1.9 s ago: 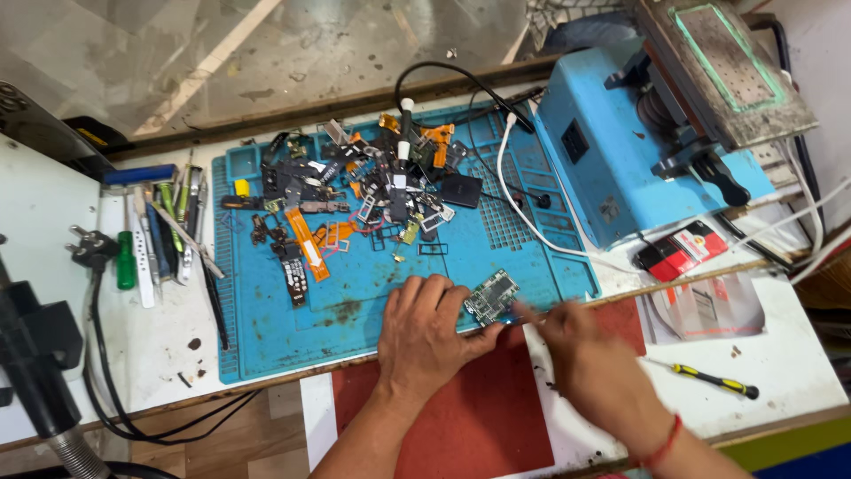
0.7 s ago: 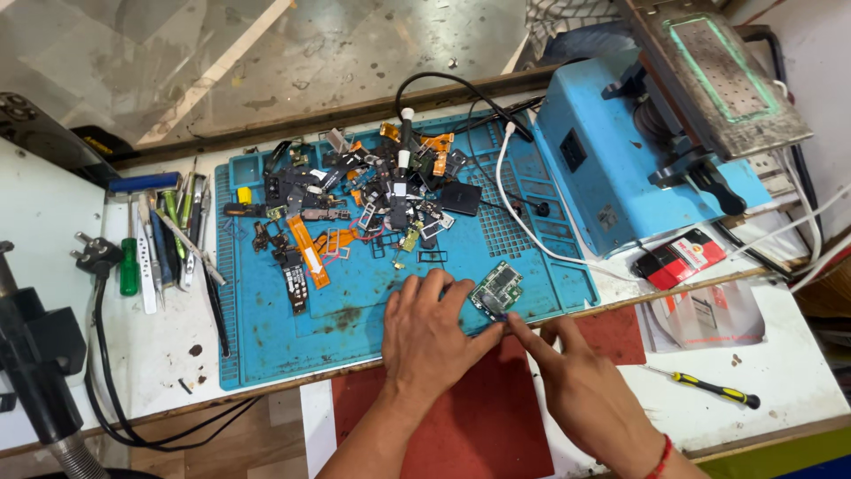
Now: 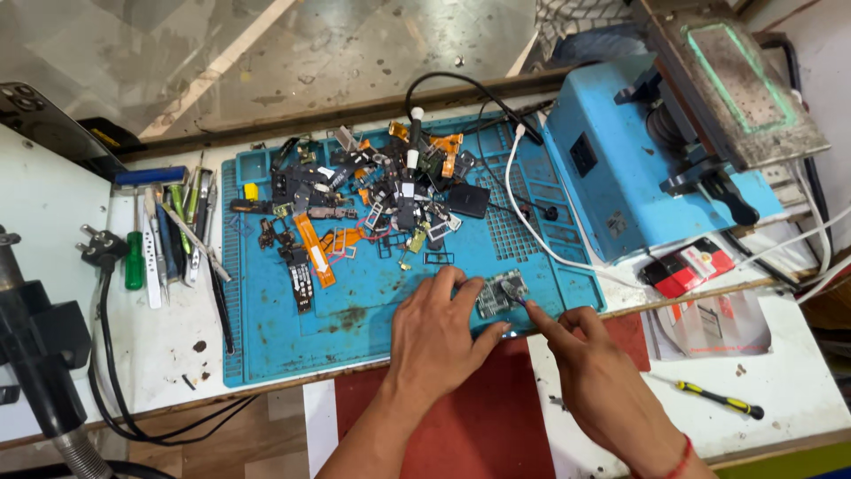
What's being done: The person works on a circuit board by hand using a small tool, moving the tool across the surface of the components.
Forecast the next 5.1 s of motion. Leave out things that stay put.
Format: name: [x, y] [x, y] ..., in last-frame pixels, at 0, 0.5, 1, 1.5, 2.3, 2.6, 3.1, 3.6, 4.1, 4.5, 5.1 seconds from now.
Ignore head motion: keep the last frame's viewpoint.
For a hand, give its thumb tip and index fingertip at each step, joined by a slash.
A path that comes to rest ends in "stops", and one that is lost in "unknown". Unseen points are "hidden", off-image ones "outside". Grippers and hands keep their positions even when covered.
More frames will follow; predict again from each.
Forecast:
small green circuit board: [500, 294] [492, 293] [491, 302] [487, 309] [485, 311] [488, 311] [485, 316] [486, 309] stops
purple toothbrush: [527, 305] [502, 301] [521, 297] [515, 285] [538, 292] [526, 287] [485, 297] [494, 326] [494, 318] [508, 325] [517, 291]
left hand: [504, 327]/[478, 282] [490, 319]/[465, 291] [493, 325]/[463, 299] [489, 337]/[464, 305] [470, 344]/[453, 298] [473, 344]/[457, 297] [476, 343]/[456, 293] [480, 335]/[455, 301] [490, 326]/[452, 307] [491, 335]/[462, 298] [489, 340]/[462, 301]
right hand: [563, 350]/[530, 298] [540, 341]/[501, 297] [549, 340]/[528, 302] [566, 325]/[519, 281] [597, 306]/[540, 286] [586, 304]/[521, 282] [546, 324]/[495, 293] [532, 374]/[500, 323] [533, 361]/[498, 316] [550, 357]/[505, 320] [564, 338]/[528, 286]

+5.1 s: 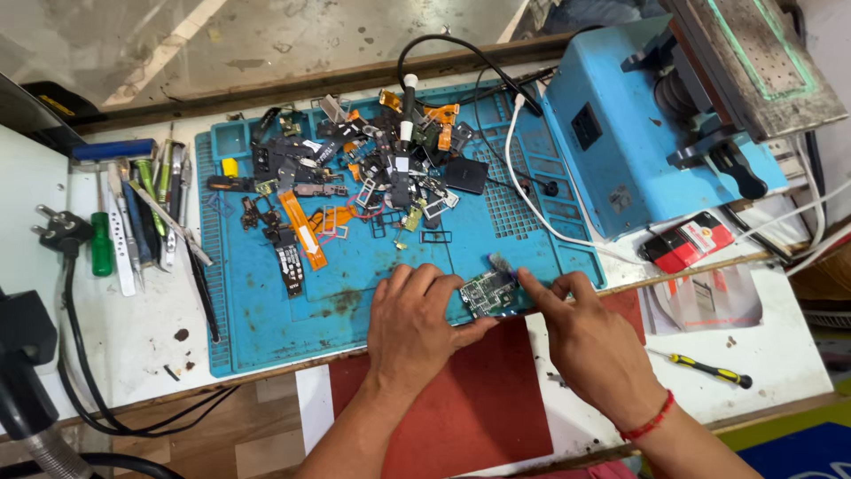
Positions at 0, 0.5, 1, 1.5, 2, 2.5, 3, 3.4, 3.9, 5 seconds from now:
purple toothbrush: [513, 274] [511, 285] [496, 319] [509, 317] [519, 302] [520, 277] [508, 278] [517, 279] [515, 279] [499, 300]
right hand: [561, 322]/[524, 269] [545, 330]/[508, 282] [541, 362]/[502, 314] [557, 365]/[517, 313] [560, 355]/[528, 295] [563, 328]/[528, 271] [556, 328]/[520, 278] [559, 322]/[527, 274] [551, 325]/[526, 275] [541, 349]/[504, 293]

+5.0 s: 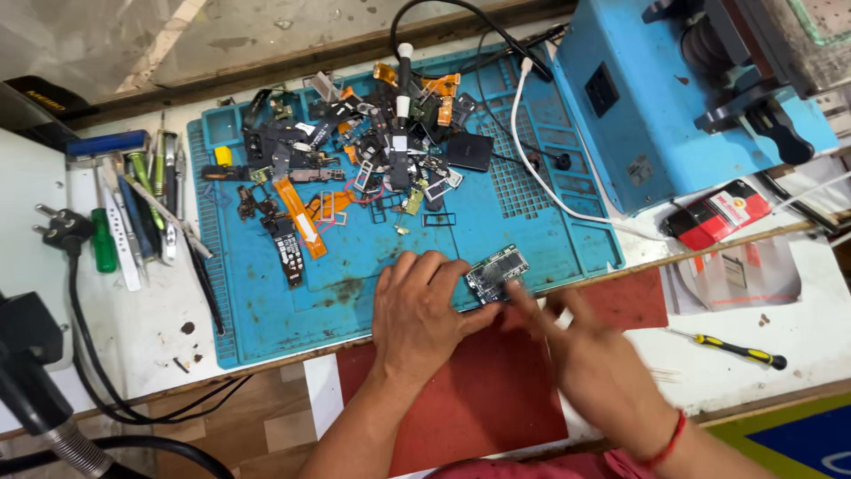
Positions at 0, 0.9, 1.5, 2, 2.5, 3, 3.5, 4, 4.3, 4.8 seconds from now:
small green circuit board: [496, 273] [501, 275] [495, 285] [487, 273] [488, 283] [489, 287] stops
purple toothbrush: [508, 285] [508, 300] [525, 268] [518, 262] [510, 291] [496, 311] [489, 315] [507, 298] [524, 274] [527, 292]
right hand: [552, 337]/[513, 278] [558, 343]/[511, 295] [566, 313]/[531, 262] [546, 311]/[515, 274] [546, 335]/[510, 302] [546, 336]/[506, 301] [543, 335]/[499, 301] [549, 323]/[513, 287] [559, 326]/[523, 286] [563, 325]/[530, 280]

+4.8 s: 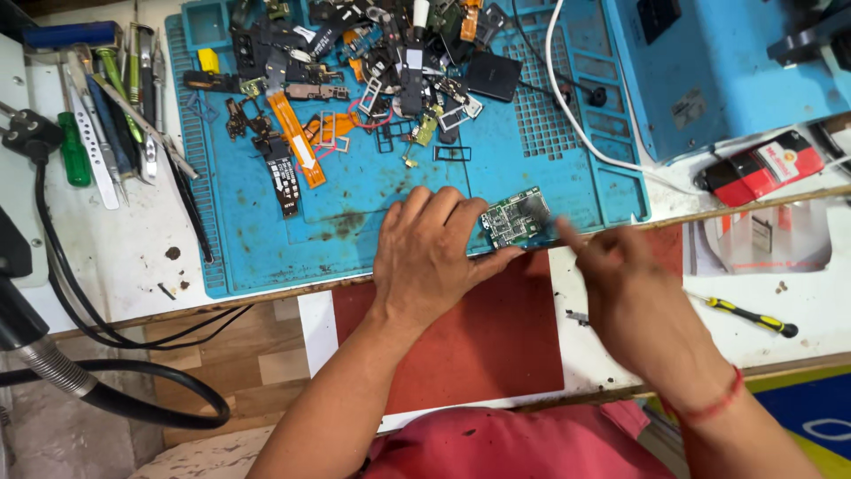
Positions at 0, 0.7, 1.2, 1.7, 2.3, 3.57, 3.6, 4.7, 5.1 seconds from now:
small green circuit board: [516, 218] [521, 210] [527, 204] [526, 202] [524, 203] [519, 202] stops
purple toothbrush: [555, 224] [521, 240] [546, 218] [545, 212] [545, 217] [492, 235] [488, 229] [467, 218] [459, 209]
left hand: [511, 251]/[480, 210] [509, 249]/[485, 203] [518, 247]/[489, 199] [516, 247]/[491, 195] [514, 247]/[492, 195] [459, 259]/[473, 231] [459, 252]/[473, 225] [448, 252]/[461, 221] [445, 252]/[454, 223]
right hand: [591, 263]/[561, 209] [566, 275]/[534, 222] [595, 261]/[563, 206] [592, 255]/[557, 197] [577, 270]/[544, 214] [542, 235]/[544, 166] [542, 235]/[539, 167] [545, 220]/[535, 167] [547, 217]/[533, 168]

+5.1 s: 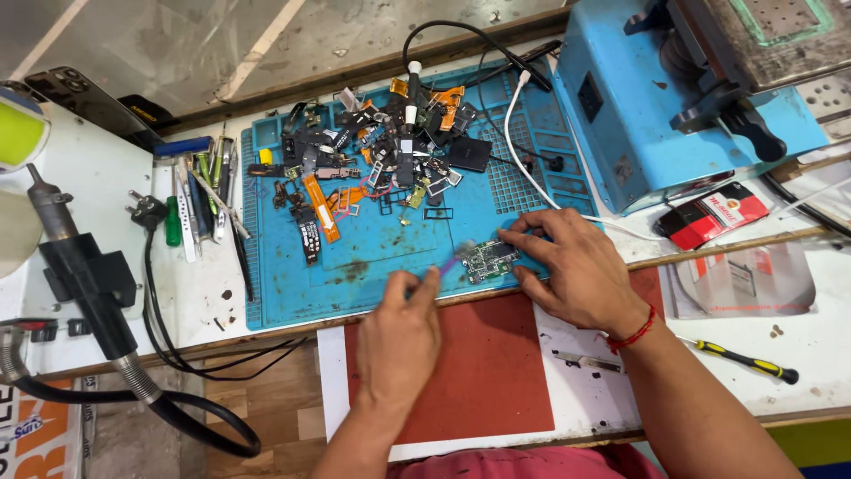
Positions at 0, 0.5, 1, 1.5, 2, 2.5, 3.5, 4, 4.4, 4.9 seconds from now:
purple toothbrush: [444, 267] [448, 269] [441, 262] [455, 279] [461, 281] [456, 283] [467, 285] [456, 271] [472, 286] [465, 284]
left hand: [433, 303]/[441, 279] [435, 309]/[447, 282] [424, 308]/[435, 279] [438, 312]/[451, 285] [439, 308]/[450, 280] [429, 308]/[440, 284] [434, 306]/[452, 280] [437, 291]/[449, 269] [443, 304]/[458, 280] [437, 303]/[447, 281]

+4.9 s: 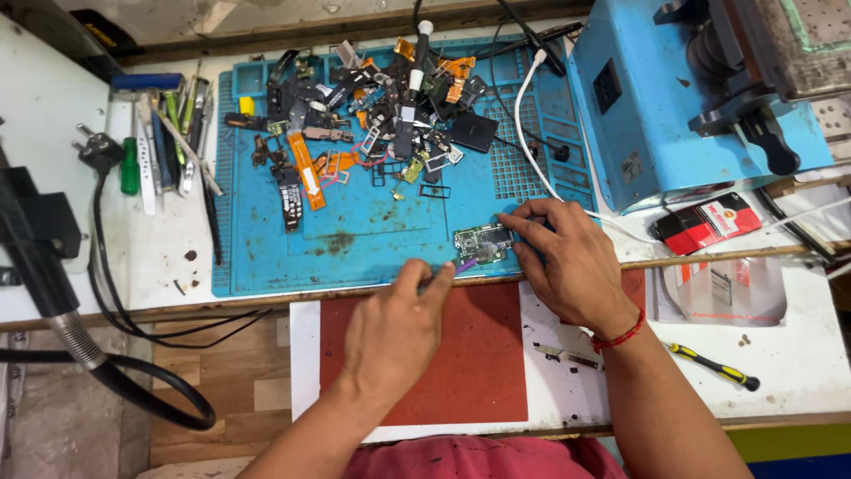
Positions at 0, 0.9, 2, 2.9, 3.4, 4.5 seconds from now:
purple toothbrush: [460, 267] [451, 268] [438, 250] [582, 268] [520, 282] [543, 261]
left hand: [429, 284]/[442, 262] [425, 292]/[438, 264] [420, 289]/[430, 264] [472, 274]/[457, 226] [481, 263]/[467, 217] [484, 278]/[464, 240]
right hand: [519, 249]/[504, 221] [510, 259]/[503, 218] [512, 263]/[506, 222] [594, 328]/[596, 297] [551, 342]/[529, 292] [571, 311]/[551, 266]

